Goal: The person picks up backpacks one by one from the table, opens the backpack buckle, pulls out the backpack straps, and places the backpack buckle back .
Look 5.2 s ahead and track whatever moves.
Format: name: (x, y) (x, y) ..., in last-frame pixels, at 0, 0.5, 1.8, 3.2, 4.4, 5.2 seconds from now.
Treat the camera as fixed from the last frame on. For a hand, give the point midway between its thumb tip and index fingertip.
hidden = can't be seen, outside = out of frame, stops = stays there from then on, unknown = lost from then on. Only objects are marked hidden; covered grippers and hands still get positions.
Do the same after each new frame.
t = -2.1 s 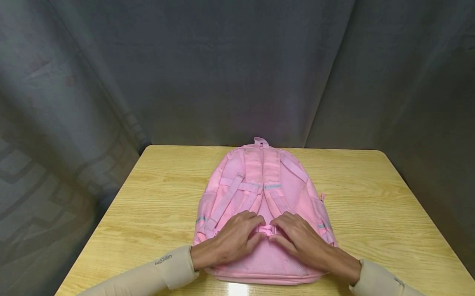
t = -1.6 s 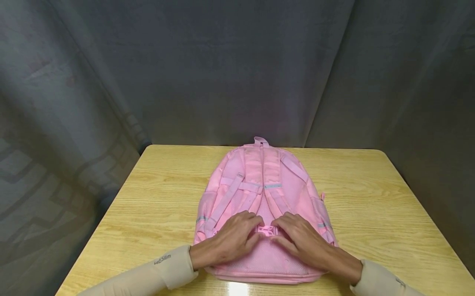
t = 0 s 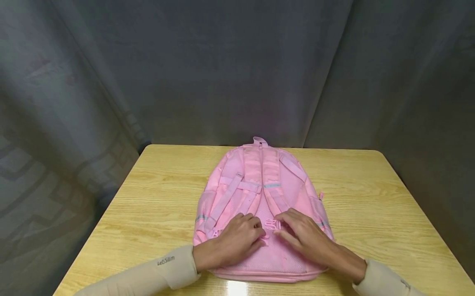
left hand: (268, 243) (269, 228) (279, 222) (282, 212) (281, 219) (281, 222)
right hand: (278, 228) (278, 229) (279, 228) (290, 222) (287, 223) (291, 229)

